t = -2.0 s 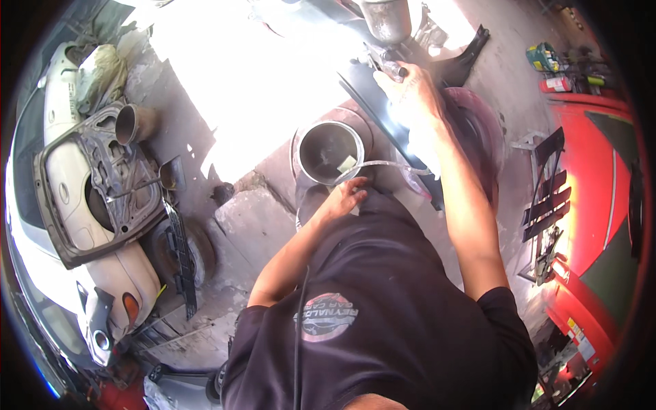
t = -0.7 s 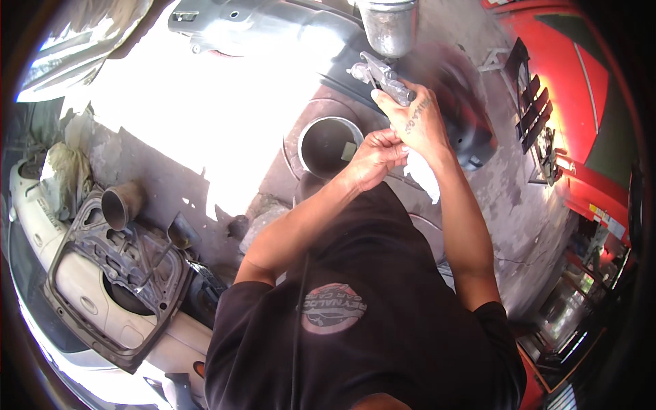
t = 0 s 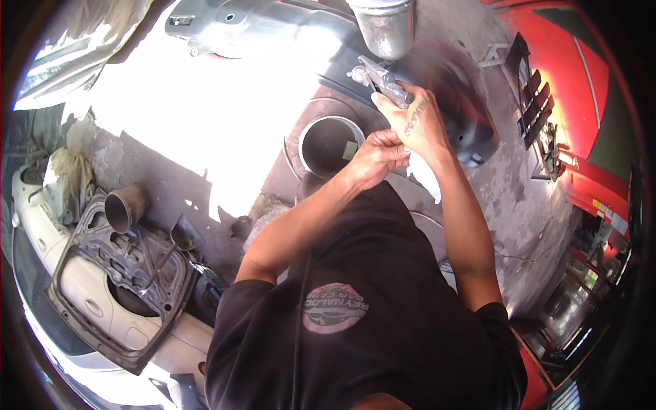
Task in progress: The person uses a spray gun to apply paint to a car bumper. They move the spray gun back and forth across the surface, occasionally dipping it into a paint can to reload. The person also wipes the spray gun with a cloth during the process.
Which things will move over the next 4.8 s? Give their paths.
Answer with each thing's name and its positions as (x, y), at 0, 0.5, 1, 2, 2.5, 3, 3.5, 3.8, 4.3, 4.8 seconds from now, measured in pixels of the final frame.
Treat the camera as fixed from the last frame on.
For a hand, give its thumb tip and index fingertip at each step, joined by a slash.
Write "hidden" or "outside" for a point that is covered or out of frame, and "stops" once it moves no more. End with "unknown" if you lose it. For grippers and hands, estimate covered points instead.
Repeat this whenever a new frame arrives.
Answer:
metal spray gun with paint cup: (381, 72) (385, 61) (374, 48) (333, 92) (316, 103) (228, 72) (208, 84) (206, 91) (178, 97) (166, 92)
white cloth rag: (424, 174) (423, 165) (411, 149) (384, 187) (356, 195) (239, 162) (199, 174) (193, 180) (134, 156) (129, 148)
thin air hose: hidden (428, 216) (424, 215) (338, 179) (328, 198) (230, 176) (262, 213) (257, 209) (197, 152) (187, 161)
left hand: (409, 147)/(416, 138) (410, 135)/(417, 124) (386, 133)/(393, 123) (281, 200)/(280, 196) (269, 230)/(271, 227) (192, 206)/(195, 203) (181, 195)/(185, 193) (167, 172)/(171, 169) (140, 112)/(145, 107) (135, 95)/(142, 93)
right hand: (382, 93)/(385, 89) (382, 79)/(391, 80) (370, 67)/(376, 67) (334, 115)/(340, 106) (312, 127)/(319, 119) (216, 93)/(227, 88) (192, 100)/(206, 101) (190, 106)/(204, 103) (162, 104)/(174, 102) (147, 102)/(162, 103)

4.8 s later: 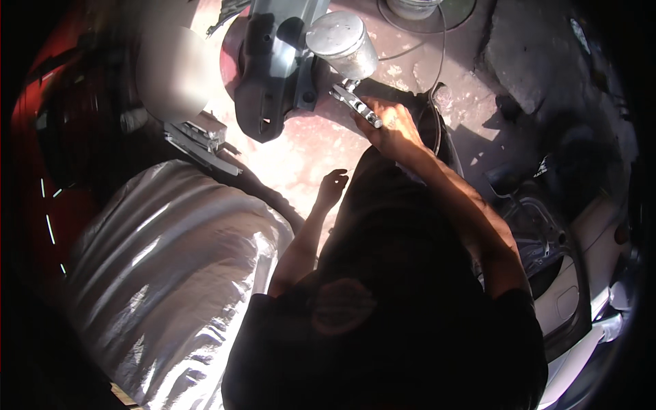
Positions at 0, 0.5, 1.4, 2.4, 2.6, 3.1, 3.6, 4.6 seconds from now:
metal spray gun with paint cup: (351, 90) (343, 86) (355, 75) outside outside outside outside outside
white cloth rag: (413, 149) (401, 166) (403, 159) (456, 58) (458, 49) (455, 33) hidden hidden
thin air hose: (442, 64) (441, 74) (446, 73) outside outside outside outside outside
left hand: (345, 180)/(346, 173) (337, 185)/(338, 180) (340, 189)/(342, 182) (359, 170)/(359, 165) (373, 160)/(374, 155) (360, 134)/(361, 131) (342, 109)/(343, 104) (338, 105)/(342, 102)
right hand: (358, 116)/(364, 100) (348, 112)/(361, 100) (355, 99)/(364, 85) outside outside outside outside outside

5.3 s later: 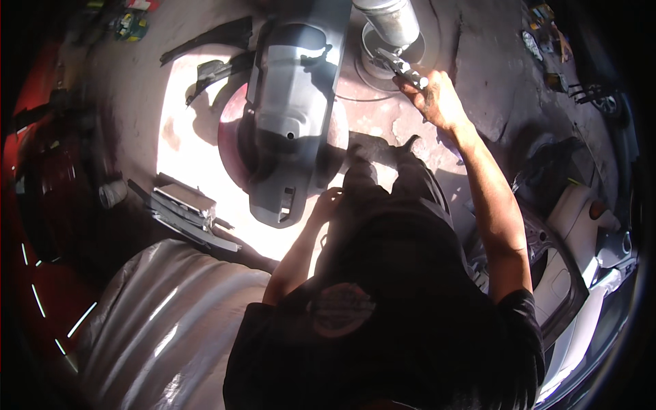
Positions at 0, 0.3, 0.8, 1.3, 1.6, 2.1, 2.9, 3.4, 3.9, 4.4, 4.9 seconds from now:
metal spray gun with paint cup: (399, 60) (396, 92) outside outside outside outside outside outside outside outside outside
white cloth rag: hidden hidden hidden (467, 11) (468, 2) outside (473, 3) (471, 1) outside outside outside
thin air hose: (439, 41) (449, 49) (450, 62) (456, 26) (456, 12) (456, 9) (461, 11) (462, 11) outside outside outside
left hand: (345, 197)/(343, 192) (342, 196)/(343, 190) (346, 188)/(345, 183) (369, 171)/(367, 165) (374, 162)/(371, 154) (383, 157)/(378, 150) (382, 159)/(378, 152) (383, 157)/(377, 150) (382, 152)/(376, 146) (362, 139)/(360, 138) (380, 128)/(377, 130)
right hand: (405, 80)/(404, 77) (404, 112)/(411, 110) outside outside outside outside outside outside outside outside outside

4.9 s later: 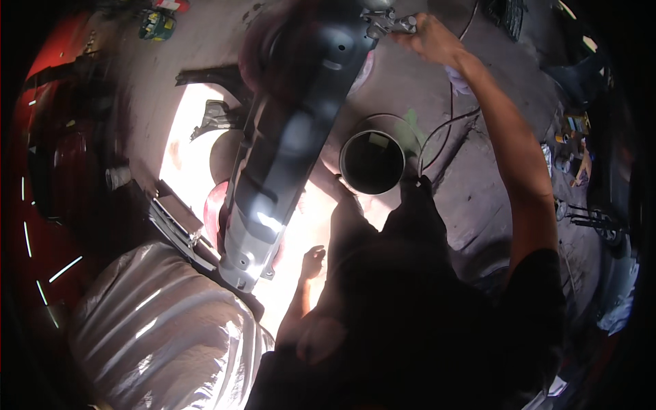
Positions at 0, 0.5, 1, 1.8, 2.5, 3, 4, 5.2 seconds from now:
metal spray gun with paint cup: (386, 20) outside (391, 17) (435, 24) (427, 8) (430, 9) (434, 24) (437, 36)
white cloth rag: (458, 80) (461, 48) (465, 63) (482, 88) (469, 65) (470, 66) (470, 80) (482, 101)
thin air hose: (441, 128) (459, 95) (458, 102) (471, 115) (462, 102) (463, 103) (464, 109) (473, 113)
left hand: (323, 252)/(323, 248) (368, 255)/(368, 250) (370, 252)/(371, 248) (375, 253)/(371, 249) (375, 258)/(371, 253) (372, 257)/(369, 249) (377, 263)/(369, 250) (383, 245)/(381, 235)
right hand: (397, 35)/(403, 33) (393, 9)/(399, 6) (402, 29)/(406, 21) (436, 35)/(438, 34) (425, 18)/(430, 16) (430, 19)/(433, 20) (434, 32)/(434, 35) (440, 49)/(440, 46)

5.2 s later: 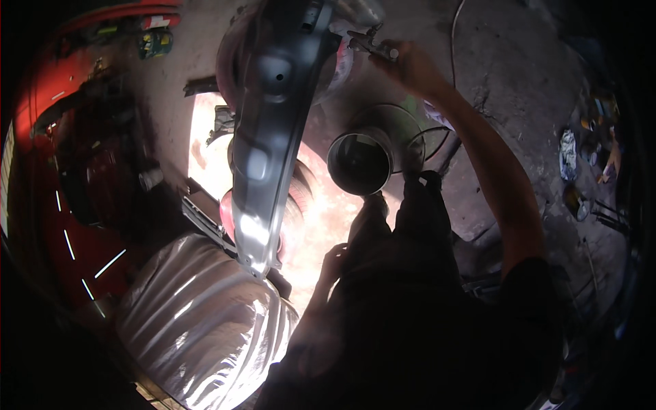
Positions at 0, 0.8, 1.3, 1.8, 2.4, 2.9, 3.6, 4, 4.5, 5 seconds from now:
metal spray gun with paint cup: (369, 41) (303, 36) (255, 37) (281, 28) (311, 31) (305, 145) (269, 204) (272, 258) (262, 266) (274, 283)
white cloth rag: (438, 114) hidden hidden (382, 54) (404, 78) (389, 206) (328, 263) (320, 304) (309, 313) (301, 320)
thin air hose: (425, 131) (405, 101) (387, 87) (399, 90) (404, 109) (365, 207) (319, 221) (303, 264) (321, 279) (289, 296)
left hand: (349, 256)/(350, 245) (353, 251)/(352, 243) (356, 250)/(357, 244) (356, 246)/(356, 241) (352, 254)/(351, 246) (348, 249)/(348, 241) (318, 251)/(319, 246) (330, 261)/(332, 254) (329, 278)/(329, 273) (304, 272)/(306, 266)
right hand: (373, 59)/(378, 52) (311, 54)/(323, 44) (275, 47)/(292, 33) (297, 41)/(310, 27) (315, 50)/(329, 36) (314, 166)/(322, 155) (276, 220)/(282, 210) (276, 271)/(277, 255) (269, 275)/(271, 268) (274, 290)/(279, 285)

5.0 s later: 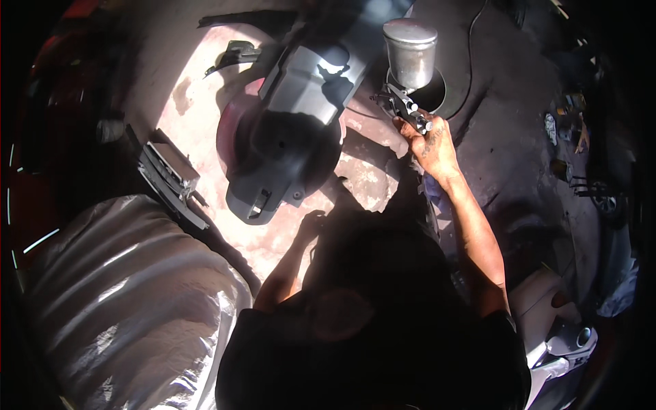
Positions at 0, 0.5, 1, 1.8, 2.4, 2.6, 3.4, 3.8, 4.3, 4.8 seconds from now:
metal spray gun with paint cup: (407, 100) (401, 134) (395, 134) (383, 171) (346, 209) (340, 213) (374, 201) (460, 164) (501, 103) (538, 63)
white cloth rag: (435, 191) (407, 218) (409, 215) hidden hidden hidden hidden (461, 239) (504, 189) hidden
thin air hose: (468, 82) (455, 123) (445, 156) (443, 165) (401, 216) (397, 215) (425, 172) (516, 105) (542, 90) (565, 91)
left hand: (325, 222)/(326, 215) (299, 241)/(303, 234) (298, 245)/(301, 236) (312, 246)/(315, 241) (276, 247)/(278, 242) (274, 246)/(276, 241) (327, 228)/(329, 217) outside unknown
right hand: (400, 120)/(403, 118) (390, 152)/(399, 149) (391, 154)/(399, 142) (383, 197)/(386, 185) (344, 232)/(351, 223) (338, 235)/(341, 225) (371, 221)/(378, 209) (452, 185)/(455, 182) (501, 122)/(497, 111) (539, 79)/(531, 76)

